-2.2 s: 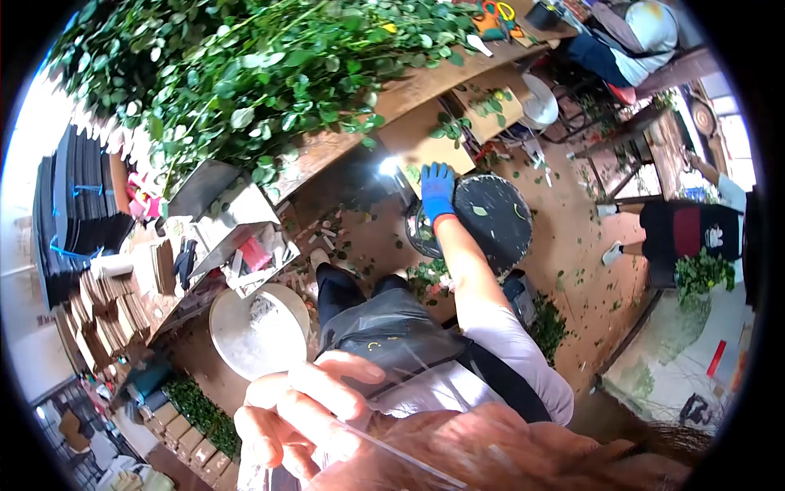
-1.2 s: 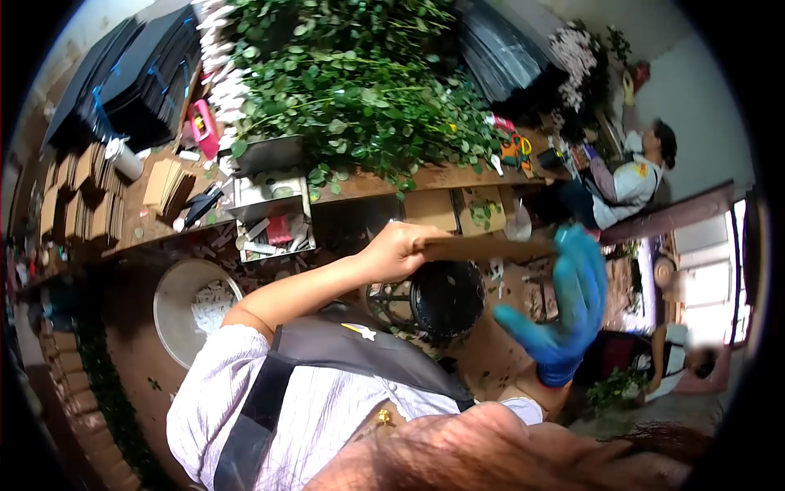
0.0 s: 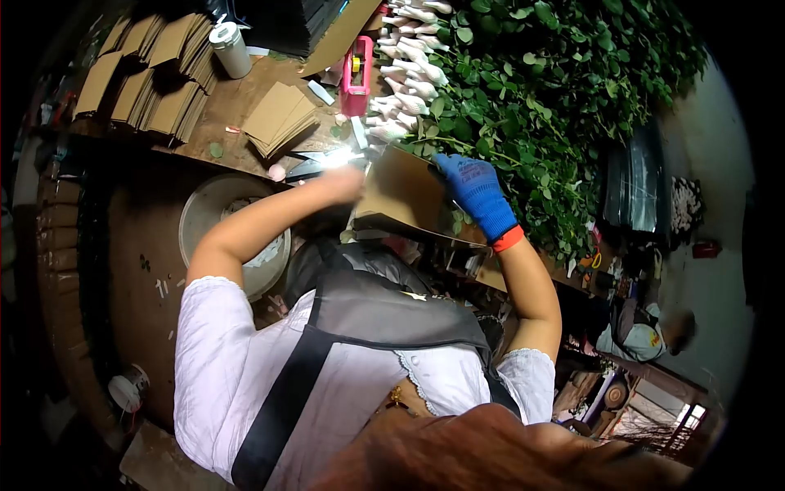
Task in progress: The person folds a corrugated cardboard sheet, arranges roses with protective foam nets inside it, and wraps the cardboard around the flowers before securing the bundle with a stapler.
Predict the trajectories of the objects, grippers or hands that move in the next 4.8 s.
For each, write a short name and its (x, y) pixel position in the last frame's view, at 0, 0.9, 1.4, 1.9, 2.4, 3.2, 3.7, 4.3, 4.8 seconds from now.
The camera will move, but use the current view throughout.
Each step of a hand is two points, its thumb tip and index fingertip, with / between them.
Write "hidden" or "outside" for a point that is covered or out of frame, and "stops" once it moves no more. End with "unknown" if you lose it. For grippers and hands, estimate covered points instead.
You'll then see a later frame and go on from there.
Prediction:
large corrugated cardboard sheet: (408, 194) (412, 201) (429, 172) (435, 177) (410, 190) (425, 195) stops
small cardboard insert: (275, 113) (275, 113) (267, 119) (290, 126) (386, 197) (414, 202) (426, 203) (426, 203) hidden
rose with foam net: hidden hidden hidden hidden hidden (503, 174) (444, 225) (448, 235) (445, 240)
rose with foam net: hidden hidden hidden hidden hidden hidden hidden (496, 161) (460, 203)
left hand: (367, 195)/(354, 192) (392, 222)/(406, 185) (390, 217)/(403, 183) (391, 209)/(402, 188) (367, 206)/(376, 181) (379, 220)/(392, 205) (385, 224)/(393, 180) (386, 220)/(389, 210) (386, 221)/(395, 194)
right hand: (436, 170)/(441, 166) (399, 237)/(396, 200) (286, 123)/(271, 102) (321, 135)/(311, 123) (395, 202)/(399, 212) (518, 171)/(520, 156) (489, 244)/(486, 241) (514, 172)/(520, 166) (529, 222)/(526, 203)

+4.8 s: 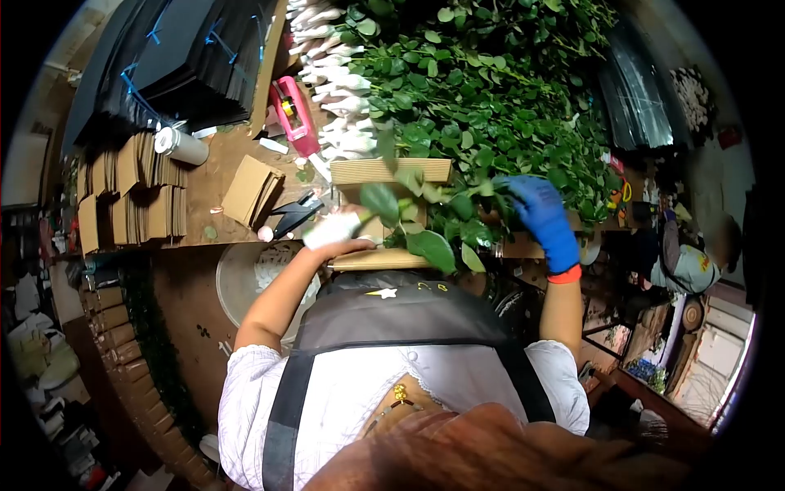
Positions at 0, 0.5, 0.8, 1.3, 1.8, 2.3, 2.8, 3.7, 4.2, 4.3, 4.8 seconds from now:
rose with foam net: (429, 206) (440, 230) (441, 228) (436, 228) hidden hidden hidden hidden hidden hidden hidden
rose with foam net: hidden hidden (462, 131) (446, 118) (436, 222) (434, 218) (439, 218) hidden hidden hidden hidden
rose with foam net: hidden hidden hidden hidden hidden hidden (445, 82) (430, 184) (436, 209) stops
rose with foam net: hidden hidden hidden hidden hidden hidden hidden hidden (428, 111) (428, 111) (425, 64)
left hand: (370, 246)/(371, 216) (370, 233)/(372, 220) (371, 232)/(373, 224) (370, 228)/(370, 224) (373, 229)/(374, 208) (372, 230)/(372, 209) (369, 217)/(371, 210) (369, 218)/(367, 209) (372, 216)/(369, 199) stops
right hand: (514, 197)/(501, 179) (484, 167)/(486, 154) (515, 149)/(516, 134) (511, 159)/(501, 139) (471, 223)/(473, 215) (471, 145)/(478, 142) (484, 88)/(482, 77) (506, 168)/(496, 155) (476, 190)/(473, 181) (476, 129)/(475, 117) (524, 95)/(521, 80)

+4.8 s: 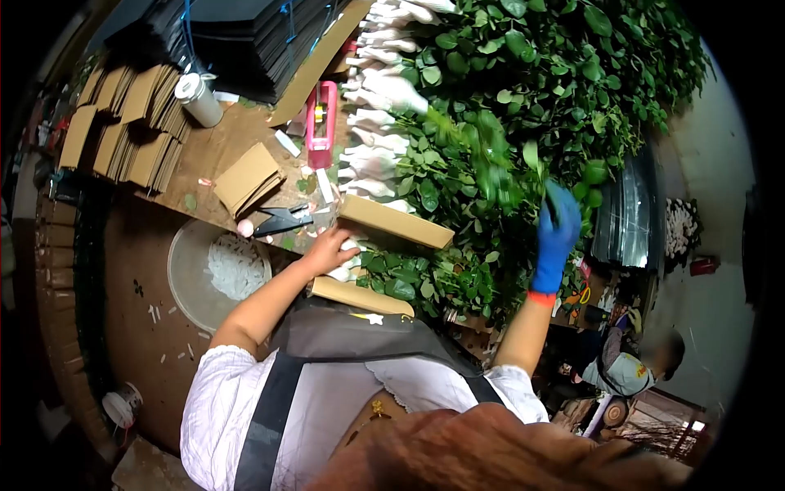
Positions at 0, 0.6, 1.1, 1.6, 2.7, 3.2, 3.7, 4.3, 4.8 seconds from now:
rose with foam net: (472, 137) (409, 252) (405, 241) (404, 248) hidden hidden hidden hidden hidden
white foam nets: hidden (355, 236) (345, 245) (347, 247) (341, 258) (302, 255) (316, 264) hidden hidden
left hand: (358, 252)/(356, 233) (356, 251)/(356, 233) (336, 224)/(335, 226) (343, 228)/(339, 226) (339, 256)/(329, 262) (318, 262)/(306, 259) (321, 258)/(317, 266) (342, 275)/(335, 227) (347, 264)/(341, 233)
right hand: (543, 201)/(547, 187) (392, 270)/(399, 250) (377, 243)/(387, 234) (376, 246)/(386, 238) (364, 264)/(382, 243) (364, 270)/(372, 259) (359, 277)/(364, 277) (353, 275)/(360, 272) (355, 267)/(363, 261)

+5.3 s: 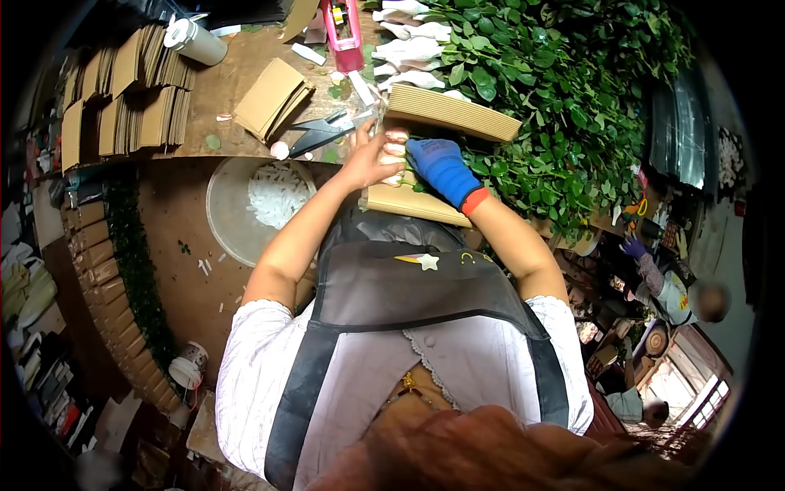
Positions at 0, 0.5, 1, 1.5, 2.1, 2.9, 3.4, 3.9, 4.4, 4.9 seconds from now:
large corrugated cardboard sheet: (300, 17) (300, 17) (300, 17) (300, 17) (300, 17) (358, 38) (439, 118) (445, 121) (442, 105) (453, 92)
left hand: (400, 168)/(387, 139) (401, 155)/(386, 132) (403, 144)/(393, 131) (401, 144)/(394, 130) (398, 145)/(387, 129) (359, 122)/(375, 101) (379, 136)/(373, 144) (416, 168)/(431, 147) (416, 177)/(416, 156) (421, 171)/(430, 150)
right hand: (408, 156)/(416, 153) (414, 145)/(419, 135) (415, 147)/(422, 138) (412, 144)/(415, 142) (412, 143)/(414, 135) (445, 146)/(433, 116) (473, 184)/(485, 184) (425, 185)/(426, 174) (413, 122)/(415, 97) (281, 107)/(265, 92)

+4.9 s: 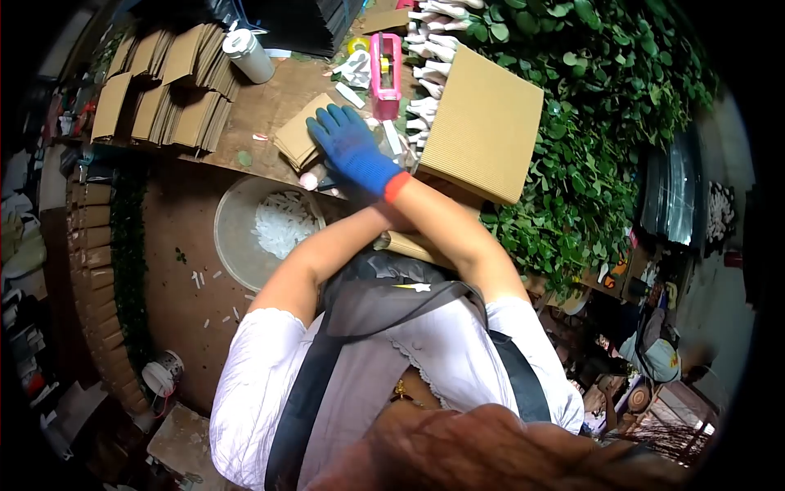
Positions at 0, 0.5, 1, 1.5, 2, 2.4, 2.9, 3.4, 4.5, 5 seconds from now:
large corrugated cardboard sheet: (472, 153) (477, 155) (467, 163) (472, 165) (486, 160) (465, 179) stops
small cardboard insert: (302, 130) (326, 159) (423, 209) (428, 216) (428, 212) (429, 211) (428, 213) (432, 209) (432, 209) hidden
rose with foam net: hidden hidden hidden hidden hidden (538, 135) (555, 144) (492, 245) (487, 254) (496, 253)
left hand: (437, 221)/(446, 204) (432, 219)/(447, 198) (410, 216)/(421, 199) (423, 219)/(426, 208) (418, 234)/(428, 208) (421, 231)/(426, 207) (421, 222)/(427, 206) (417, 236)/(419, 221) (417, 237)/(431, 211) (423, 222)/(429, 211)
right hand: (325, 141)/(313, 123) (353, 168)/(344, 153) (436, 214)/(443, 226) (448, 219)/(456, 219) (537, 149)/(550, 130) (574, 163)/(581, 149) (605, 204)/(607, 189) (528, 249)/(529, 238) (520, 241)/(521, 234) (564, 144)/(568, 135)

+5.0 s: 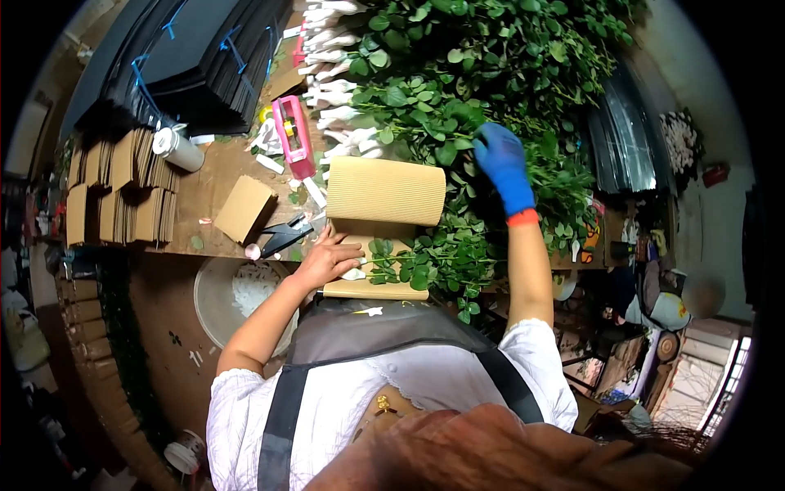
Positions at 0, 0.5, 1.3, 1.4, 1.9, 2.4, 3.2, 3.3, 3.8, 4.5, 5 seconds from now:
rose with foam net: (429, 255) (430, 259) (437, 257) (436, 257) (431, 263) (426, 258) (419, 261) (418, 262) (414, 263) (426, 261) (430, 263)
rose with foam net: hidden (440, 147) (458, 141) (446, 149) (428, 249) (426, 245) (420, 249) (419, 250) (415, 253) hidden hidden
rose with foam net: hidden hidden hidden hidden hidden (432, 111) (414, 219) (400, 245) (424, 244) (429, 243) (433, 244)
rose with foam net: hidden hidden hidden hidden hidden hidden hidden hidden (458, 173) (505, 194) (477, 148)
left hand: (356, 264)/(360, 253) (357, 264)/(360, 254) (359, 265)/(361, 255) (358, 264)/(359, 254) (357, 263)/(358, 235) (357, 259)/(358, 235) (357, 250)/(355, 242) (356, 249)/(352, 235) (357, 248)/(350, 226) (354, 246)/(348, 234) (359, 248)/(350, 236)
right hand: (473, 143)/(475, 132) (467, 157)/(465, 150) (506, 147)/(495, 122) (504, 165)/(491, 134) (450, 252)/(446, 241) (480, 110)/(483, 99) (533, 207)/(532, 190) (511, 225)/(504, 213) (500, 248)/(495, 242) (539, 227)/(544, 212) (529, 162)/(521, 144)

